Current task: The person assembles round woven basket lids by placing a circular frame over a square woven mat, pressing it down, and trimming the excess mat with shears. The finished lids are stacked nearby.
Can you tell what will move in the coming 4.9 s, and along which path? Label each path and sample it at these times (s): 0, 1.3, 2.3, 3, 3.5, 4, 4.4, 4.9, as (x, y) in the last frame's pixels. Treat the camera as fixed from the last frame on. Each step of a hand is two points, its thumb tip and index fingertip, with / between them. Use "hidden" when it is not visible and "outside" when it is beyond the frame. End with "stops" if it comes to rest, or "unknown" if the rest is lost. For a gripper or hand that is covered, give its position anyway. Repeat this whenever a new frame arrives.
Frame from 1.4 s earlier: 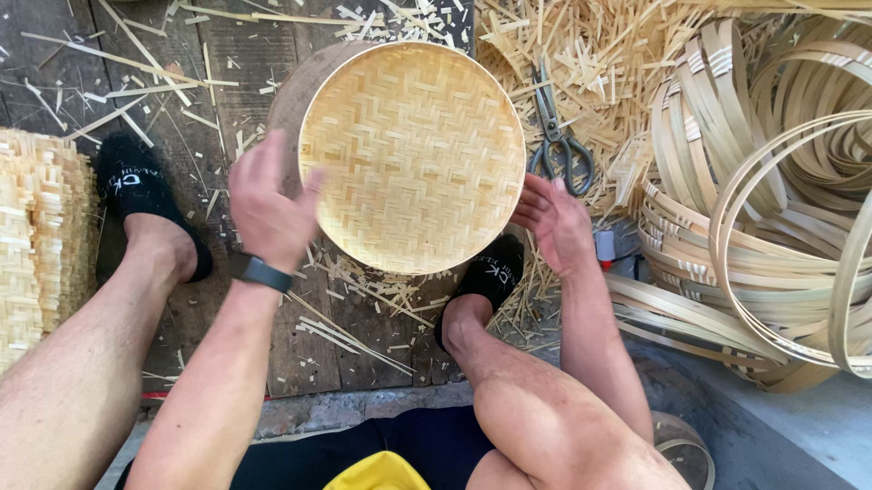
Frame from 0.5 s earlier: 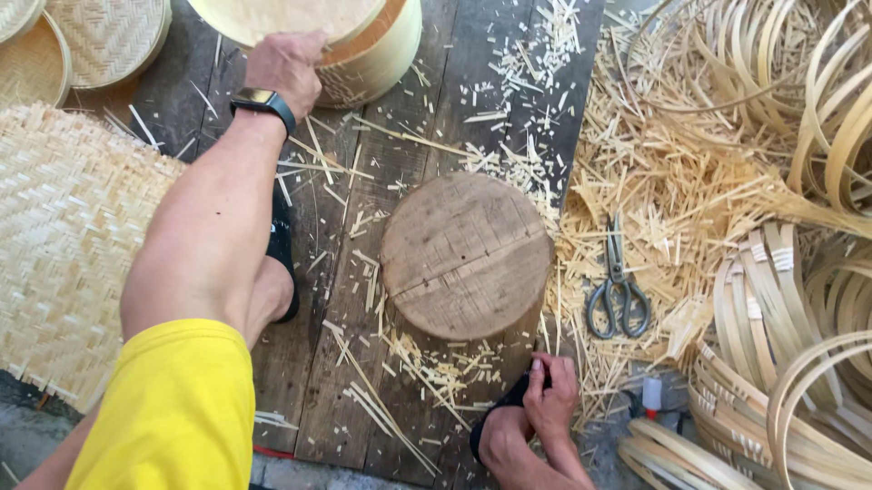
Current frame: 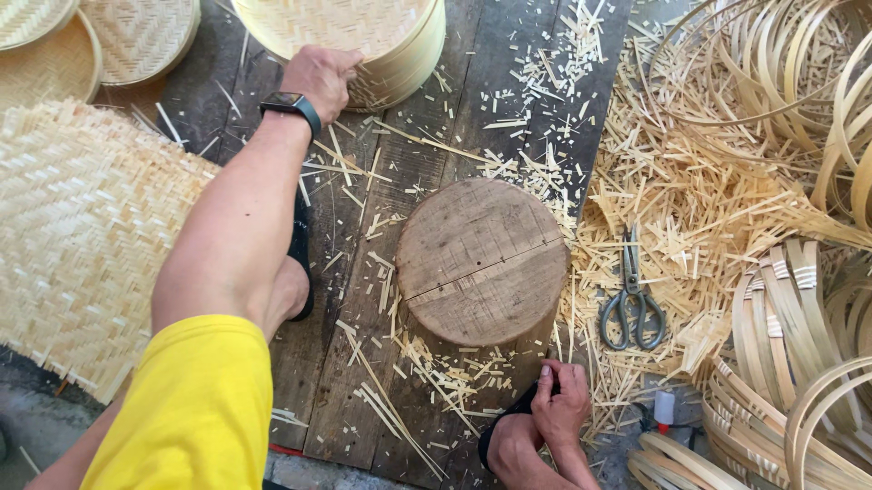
round woven bamboo lid: (338, 16) (340, 73) stops
woven bamboo mat: (79, 238) (49, 256) (397, 182) (483, 246) (477, 265) (526, 292) (476, 265) (454, 261)
left hand: (350, 65)/(365, 38) (42, 141)/(2, 140) (343, 297)/(370, 269) (406, 233)/(395, 237) (397, 257)/(382, 260) (473, 357)/(474, 346) (399, 271)/(386, 263) (400, 267)/(381, 250)
right hand: (547, 368)/(546, 361) (546, 372)/(544, 365) (593, 347)/(577, 338) (561, 289)/(563, 286) (490, 323)/(511, 284) (471, 329)/(484, 287) (469, 335)/(479, 291) (854, 484)/outside

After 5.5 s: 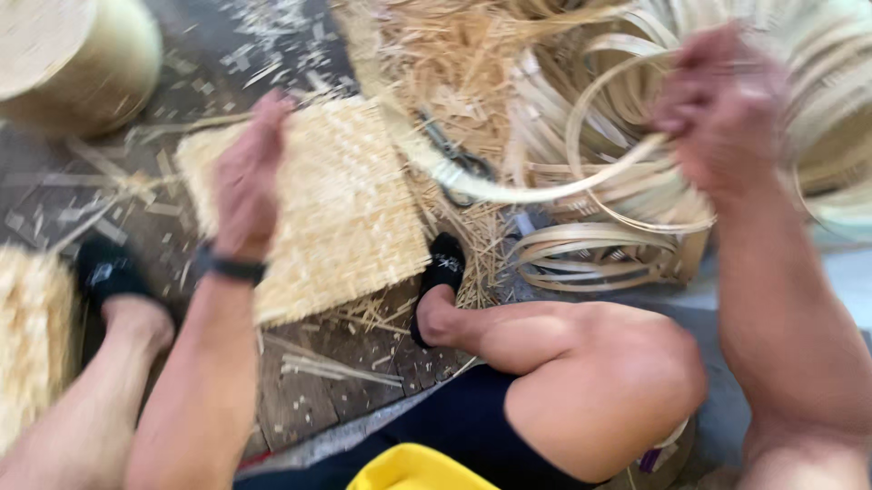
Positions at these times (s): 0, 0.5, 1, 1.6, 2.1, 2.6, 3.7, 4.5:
thin bamboo hoop: (538, 95) (344, 142) (325, 161) (314, 117) (393, 303) (407, 295) (293, 193) (312, 207)
left hand: (270, 129)/(274, 105) (181, 187)/(216, 224) (173, 200)/(202, 217) (244, 218)/(272, 201) (272, 197)/(318, 270) (268, 198)/(315, 260) (186, 218)/(179, 202) (237, 243)/(226, 234)
right hand: (714, 55)/(685, 84) (477, 45)/(468, 93) (477, 100)/(459, 138) (461, 121)/(448, 113) (312, 264)/(359, 230) (337, 244)/(355, 210) (391, 173)/(395, 166) (389, 178)/(396, 174)

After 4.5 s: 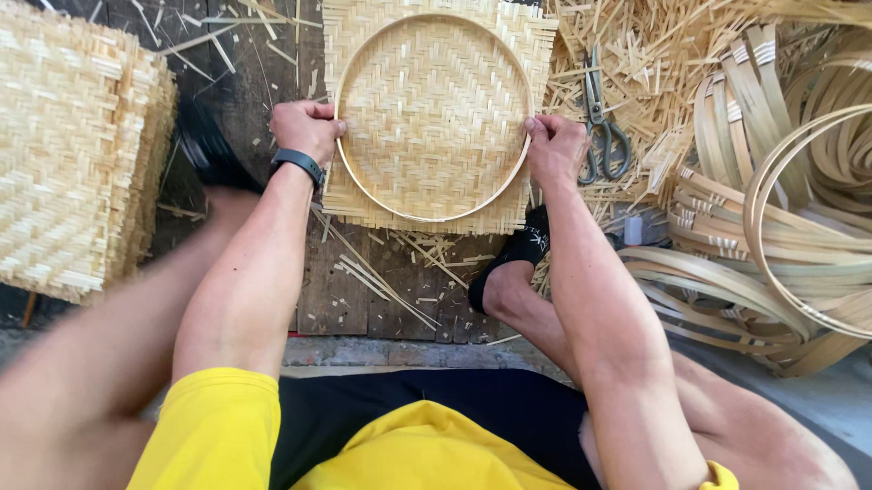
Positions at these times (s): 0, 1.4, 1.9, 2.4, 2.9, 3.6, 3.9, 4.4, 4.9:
woven bamboo mat: (433, 112) (436, 88) (445, 95) (438, 109) (435, 121) (428, 131) (430, 133) (431, 126) (434, 120)
thin bamboo hoop: (433, 117) (436, 120) (437, 125) (435, 133) (432, 136) (435, 135) (434, 132) (430, 129) (434, 122)
left hand: (343, 123)/(335, 108) (439, 3)/outside (440, 7)/outside (439, 4)/(427, 28) (444, 10)/(440, 23) (352, 35)/(359, 97) (351, 22)/(363, 83) (303, 69)/(303, 90) (322, 62)/(341, 75)
right hand: (529, 120)/(536, 119) (413, 200)/(404, 138) (383, 207)/(396, 152) (463, 17)/(462, 18) (513, 35)/(501, 83) (366, 8)/(401, 30) outside (675, 163)/(688, 173) (537, 88)/(512, 101)

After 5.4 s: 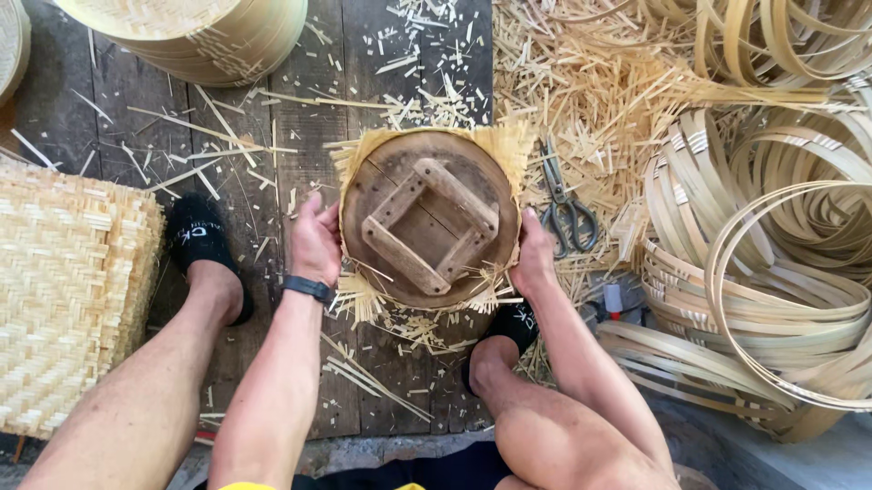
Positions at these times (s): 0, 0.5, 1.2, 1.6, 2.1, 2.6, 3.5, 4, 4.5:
woven bamboo mat: (504, 152) (508, 180) (514, 212) (446, 152) (461, 161) (469, 318) (439, 160) (466, 177) (328, 288)
thin bamboo hoop: (429, 220) (425, 231) (431, 242) (422, 237) (420, 238) (421, 243) (417, 248) stops
round wooden mold block: (429, 218) (425, 231) (431, 242) (423, 237) (420, 238) (421, 243) (417, 248) stops
metal shears: (563, 200) (563, 200) (560, 198) (555, 255) (526, 236) (527, 233) (521, 227) (506, 215) (482, 201)
left hand: (313, 194)/(348, 199) (411, 259)/(359, 208) (487, 240)/(424, 197) (467, 265)/(455, 203) (458, 274)/(461, 212) (439, 291)/(472, 238) (459, 277)/(437, 224) (445, 294)/(445, 237) (420, 305)/(445, 255)
right hand: (528, 207)/(508, 213) (442, 225)/(442, 178) (555, 238)/(579, 217) (540, 268)/(554, 264) (536, 250)/(556, 247) (526, 237)/(550, 232) (524, 240)/(548, 232) (515, 226)/(539, 217) (506, 221)/(528, 205)

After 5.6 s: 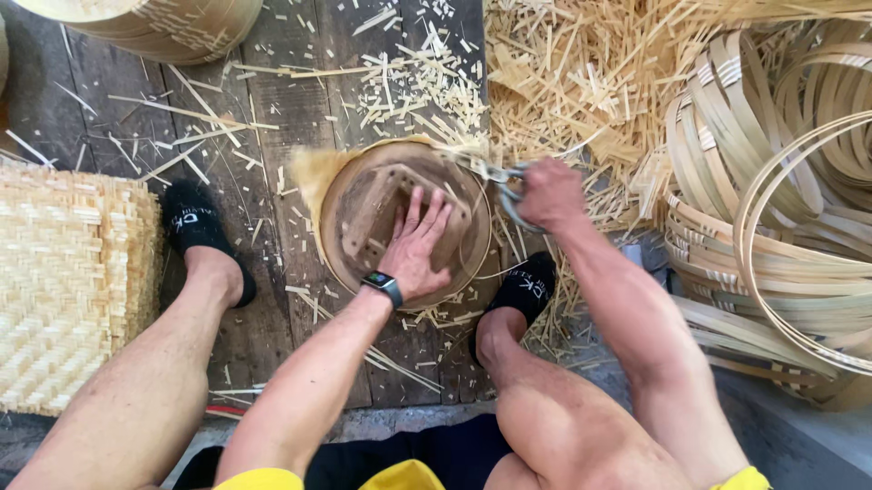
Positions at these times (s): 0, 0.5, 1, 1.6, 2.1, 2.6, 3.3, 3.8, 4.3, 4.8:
woven bamboo mat: (317, 174) (366, 128) (421, 121) (459, 140) (409, 140) (400, 142) (483, 198) (485, 211) (413, 149) (395, 147)
metal shears: (499, 177) (514, 185) (519, 182) (507, 180) (486, 167) (489, 166) (588, 164) stops
left hand: (442, 274)/(448, 203) (427, 271)/(442, 217) (463, 261)/(430, 198) (445, 287)/(442, 216) (419, 299)/(442, 234) (398, 296)/(439, 248) (454, 155)/(450, 148) (469, 169)/(452, 159) (364, 164)/(349, 166) (327, 238)/(329, 248)
right hand: (516, 192)/(538, 187) (519, 195)/(551, 189) (532, 196)/(550, 193) (517, 189)/(542, 182) (516, 189)/(532, 175) (517, 188)/(526, 165) (499, 223)/(503, 221) (484, 226)/(488, 229) (481, 248)/(485, 246) (481, 246)/(485, 242)

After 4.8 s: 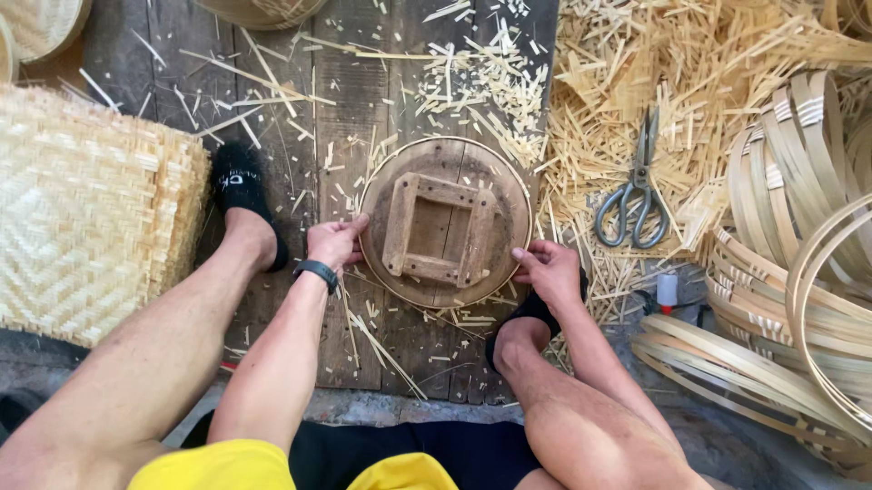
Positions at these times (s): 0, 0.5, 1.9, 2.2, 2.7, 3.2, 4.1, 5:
woven bamboo mat: (447, 139) (469, 98) (354, 88) (404, 148) (446, 166) outside outside outside
thin bamboo hoop: (446, 222) (460, 183) (354, 88) (404, 148) (446, 167) outside outside outside
round wooden mold block: (446, 223) (460, 184) (509, 222) (494, 209) (468, 186) (443, 163) stops
woven bamboo mat: (84, 211) (84, 211) (84, 211) (84, 211) (84, 211) (84, 211) (84, 211) outside
left hand: (365, 218)/(364, 228) (425, 260)/(421, 258) (246, 109)/(267, 124) (298, 88)/(316, 109) (522, 251)/(530, 205) (287, 18)/(306, 18) (211, 160)/(92, 87) outside
right hand: (517, 250)/(521, 247) (529, 236)/(530, 237) (600, 222)/(539, 208) (560, 227)/(510, 233) (535, 265)/(540, 277) (531, 265)/(532, 273) (527, 265)/(531, 273) (527, 268)/(525, 269)

